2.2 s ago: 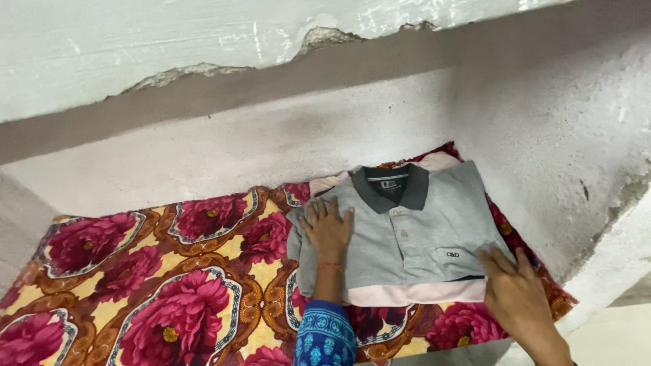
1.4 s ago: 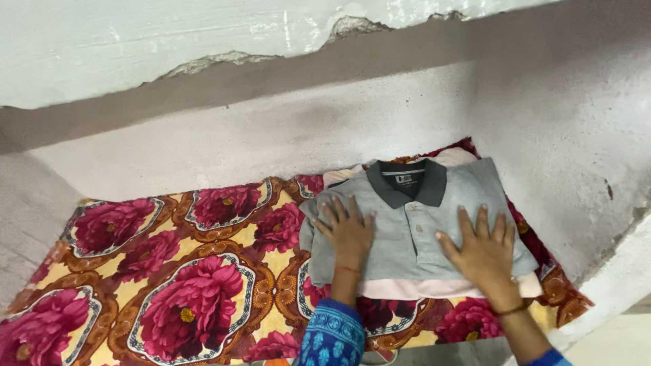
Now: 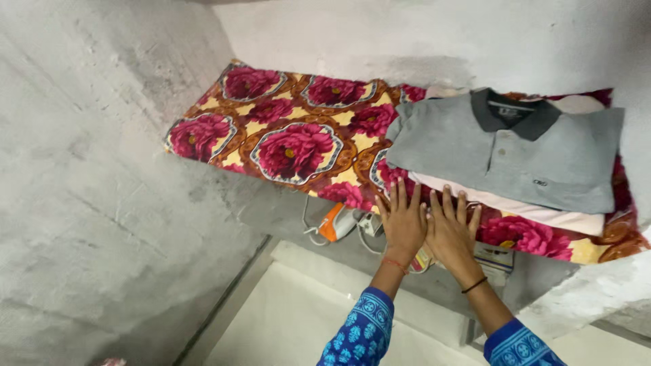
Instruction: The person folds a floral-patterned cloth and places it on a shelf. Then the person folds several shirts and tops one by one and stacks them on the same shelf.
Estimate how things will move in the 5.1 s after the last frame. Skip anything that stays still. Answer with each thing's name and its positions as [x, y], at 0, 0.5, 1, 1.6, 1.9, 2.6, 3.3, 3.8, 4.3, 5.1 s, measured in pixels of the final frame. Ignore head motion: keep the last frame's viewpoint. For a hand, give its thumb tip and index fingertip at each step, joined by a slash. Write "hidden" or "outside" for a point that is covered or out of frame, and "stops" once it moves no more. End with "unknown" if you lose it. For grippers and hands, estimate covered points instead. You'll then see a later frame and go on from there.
left hand: [425, 207]/[416, 183] [320, 273]/[309, 246] outside/[222, 351] outside outside outside outside outside outside outside
right hand: [429, 216]/[435, 192] [323, 275]/[316, 247] outside/[227, 353] outside outside outside outside outside outside outside

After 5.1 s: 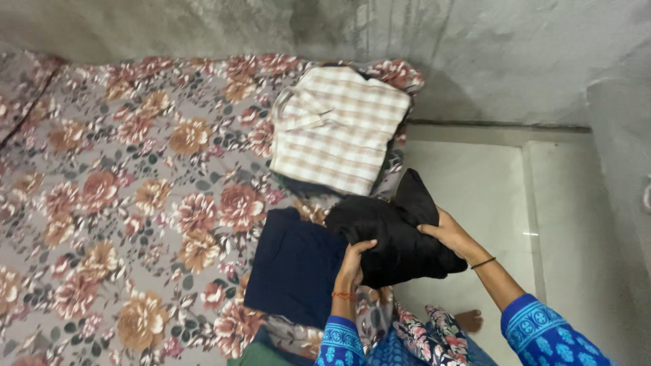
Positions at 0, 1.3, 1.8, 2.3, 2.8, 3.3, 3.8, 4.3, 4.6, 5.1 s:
black folded garment with drawstring: [397, 239] outside outside outside outside outside outside stops
left hand: [374, 243]/[374, 232] outside outside outside outside outside outside outside outside outside
right hand: [419, 229]/[417, 203] outside unknown

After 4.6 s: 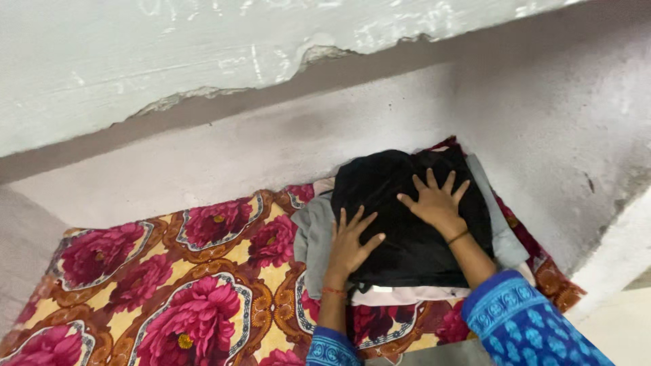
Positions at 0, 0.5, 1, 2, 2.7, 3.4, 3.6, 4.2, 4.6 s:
left hand: [384, 239]/[375, 215] [357, 253]/[348, 237] [361, 298]/[345, 272] outside outside unknown
right hand: [400, 197]/[417, 173] [407, 251]/[423, 220] [407, 262]/[421, 229] outside outside outside outside unknown

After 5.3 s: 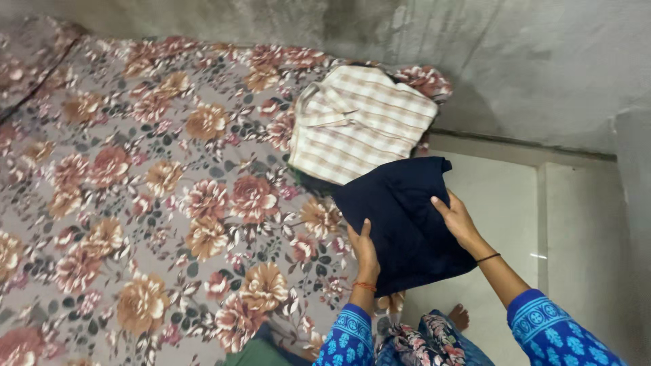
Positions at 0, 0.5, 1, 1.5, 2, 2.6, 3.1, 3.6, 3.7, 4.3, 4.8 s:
navy blue folded garment: [407, 224] [543, 225] outside outside outside stops
left hand: [367, 221]/[355, 212] [501, 194]/[486, 176] outside outside outside outside outside outside outside outside outside
right hand: [433, 198]/[431, 188] [609, 215]/[603, 201] outside unknown

